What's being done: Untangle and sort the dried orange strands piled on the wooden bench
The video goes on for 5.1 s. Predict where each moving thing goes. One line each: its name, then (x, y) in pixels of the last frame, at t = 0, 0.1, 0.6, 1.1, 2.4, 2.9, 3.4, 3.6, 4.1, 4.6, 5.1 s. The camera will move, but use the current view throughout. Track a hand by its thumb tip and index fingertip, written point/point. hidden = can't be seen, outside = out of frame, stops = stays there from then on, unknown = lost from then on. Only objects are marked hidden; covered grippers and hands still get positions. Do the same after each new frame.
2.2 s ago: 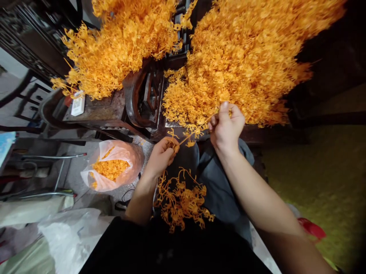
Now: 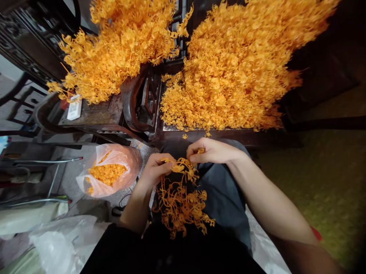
thin orange branching sprig: (181, 167) (181, 159) (184, 171) (175, 150) (143, 146) (135, 137) (197, 148) (194, 146) (278, 172) hidden hidden
tangled orange flower strand: (183, 208) (183, 208) (183, 208) (183, 208) (183, 208) (183, 208) (183, 208) (183, 208) (183, 208) (180, 192) (182, 183)
left hand: (176, 163)/(175, 169) (175, 164)/(174, 170) (179, 169)/(178, 175) (170, 153)/(170, 160) (140, 148)/(144, 158) (131, 135)/(139, 147) (171, 110)/(170, 102) (176, 118)/(172, 109) (227, 176)/(223, 150) (166, 174)/(168, 176) (164, 175)/(164, 170)
right hand: (188, 159)/(192, 160) (195, 140)/(201, 145) (185, 158)/(179, 154) (198, 132)/(196, 134) (209, 111)/(211, 115) (177, 83)/(178, 83) (180, 160)/(174, 157) (186, 156)/(175, 155) (239, 156)/(245, 128) (270, 175)/(275, 163) (218, 165)/(214, 160)

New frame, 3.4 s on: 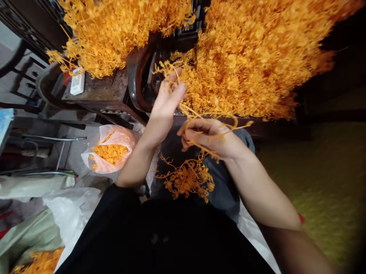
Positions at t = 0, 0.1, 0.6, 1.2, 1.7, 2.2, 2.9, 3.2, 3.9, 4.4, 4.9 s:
thin orange branching sprig: (203, 126) (200, 123) (285, 150) hidden hidden hidden hidden hidden hidden hidden hidden
tangled orange flower strand: (188, 178) (188, 178) (188, 178) (180, 171) (183, 162) (198, 168) (200, 153) (193, 149) (193, 152) (202, 149) (184, 160)
left hand: (180, 80)/(180, 75) (185, 92)/(180, 84) (230, 154)/(230, 130) (167, 154)/(169, 156) (166, 153)/(166, 148) (196, 143)/(194, 143) (193, 128)/(195, 134) (182, 121)/(182, 129) (196, 138)/(177, 135) (197, 144)/(181, 145) (179, 146)/(164, 147)
right hand: (184, 135)/(178, 134) (191, 131)/(179, 132) (246, 135)/(259, 106) (270, 163)/(278, 151) (221, 147)/(217, 142) unknown

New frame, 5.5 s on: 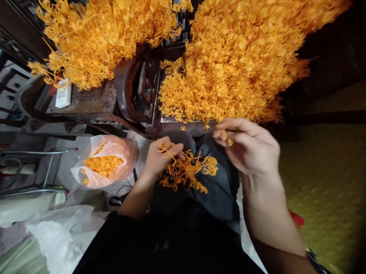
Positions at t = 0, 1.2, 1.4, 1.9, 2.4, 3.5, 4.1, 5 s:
tangled orange flower strand: (186, 169) (190, 150) (192, 151) (208, 155) (243, 163) (209, 153) (200, 158) (198, 163)
left hand: (183, 145)/(166, 153) (179, 145)/(177, 133) (174, 151)/(175, 134) (195, 192)/(194, 192) (184, 164)/(185, 165) (198, 161)/(183, 172) (181, 149)/(184, 152) (171, 136)/(178, 141)
right hand: (221, 133)/(217, 126) (186, 163)/(184, 158) (193, 157)/(192, 158) (214, 148)/(213, 150) (242, 156)/(235, 155) (279, 110)/(277, 130) (243, 120)/(221, 119) (194, 160)/(197, 160)

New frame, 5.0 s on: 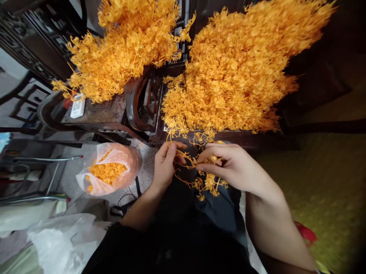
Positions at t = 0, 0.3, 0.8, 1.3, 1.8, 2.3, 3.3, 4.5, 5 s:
tangled orange flower strand: (199, 169) (203, 168) (200, 167) (197, 166) (197, 166) (193, 166) (187, 175) (189, 175) (147, 159)
left hand: (174, 144)/(180, 148) (175, 148)/(181, 145) (171, 152)/(175, 159) (167, 145)/(170, 152) (169, 147)/(172, 153) (164, 148)/(166, 156) (161, 159)/(162, 168) (163, 143)/(166, 147) (123, 140)/(126, 140)
right hand: (195, 165)/(198, 166) (207, 150)/(202, 148) (227, 88)/(210, 107) (191, 117)/(195, 127) (178, 131)/(176, 129) (196, 115)/(192, 117) (200, 103)/(202, 107) (189, 83)/(183, 87) (198, 174)/(194, 175)

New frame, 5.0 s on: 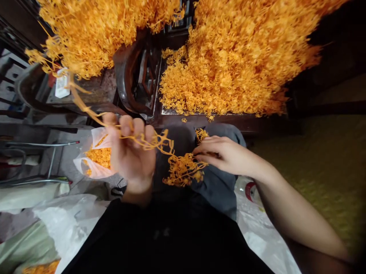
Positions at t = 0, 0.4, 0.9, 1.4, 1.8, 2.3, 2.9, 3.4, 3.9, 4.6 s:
tangled orange flower strand: (140, 140) (72, 164) (138, 128) (211, 149) (197, 127) (189, 126) (180, 135) (175, 147) (177, 154) (173, 118)
orange flowered sprig: (186, 169) (215, 145) (186, 196) stops
left hand: (110, 118)/(112, 117) (23, 158)/(22, 151) (98, 109)/(101, 103) (184, 130)/(182, 137) (198, 122)/(202, 128) (195, 122)/(188, 137) (184, 130)/(181, 139) (183, 139)/(176, 148) (182, 146)/(177, 156) (180, 90)/(179, 96)
right hand: (196, 158)/(192, 159) (240, 144)/(229, 144) (185, 193)/(187, 117) (212, 136)/(206, 126) (191, 137)/(195, 139) (209, 88)/(211, 91) (182, 96)/(180, 102) (171, 124)/(173, 126) (184, 53)/(182, 56) (186, 54)/(182, 53)

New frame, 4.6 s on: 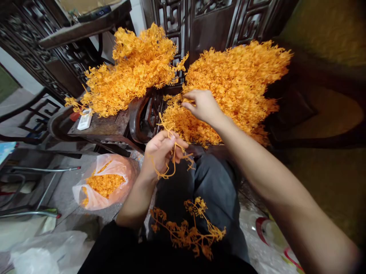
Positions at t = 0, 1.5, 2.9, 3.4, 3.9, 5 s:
orange flowered sprig: (189, 230) (188, 176) (166, 176) (183, 173) (173, 175) (164, 174)
left hand: (175, 133)/(175, 135) (197, 170)/(191, 169) (169, 153)/(163, 161) (187, 172)/(183, 169) (182, 162)/(185, 162) (166, 147)/(170, 149)
right hand: (180, 106)/(177, 105) (201, 175)/(197, 155) unknown

